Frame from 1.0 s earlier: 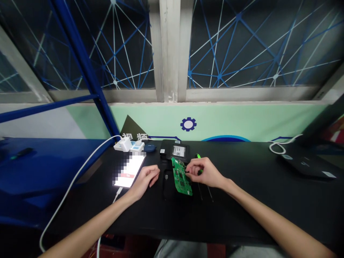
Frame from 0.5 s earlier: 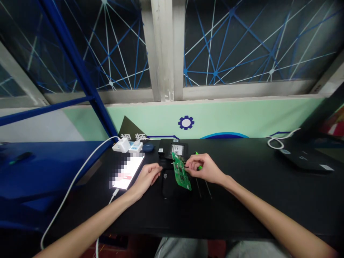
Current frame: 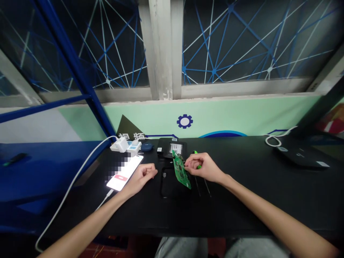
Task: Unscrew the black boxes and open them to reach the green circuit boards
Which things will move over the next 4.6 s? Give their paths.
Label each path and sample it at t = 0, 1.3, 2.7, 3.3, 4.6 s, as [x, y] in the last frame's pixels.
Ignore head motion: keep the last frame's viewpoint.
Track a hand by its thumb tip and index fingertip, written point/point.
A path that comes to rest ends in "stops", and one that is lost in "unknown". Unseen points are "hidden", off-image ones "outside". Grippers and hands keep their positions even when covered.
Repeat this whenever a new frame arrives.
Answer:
green circuit board: [181, 171] [187, 162] [175, 181] [175, 185] [176, 184]
left hand: [158, 170]/[148, 179] [162, 162]/[155, 171] [162, 166]/[161, 176] [162, 166]/[161, 177] [164, 168]/[162, 181]
right hand: [184, 171]/[186, 168] [186, 163]/[188, 164] [186, 177]/[184, 175] [185, 180]/[185, 180] [187, 180]/[186, 179]

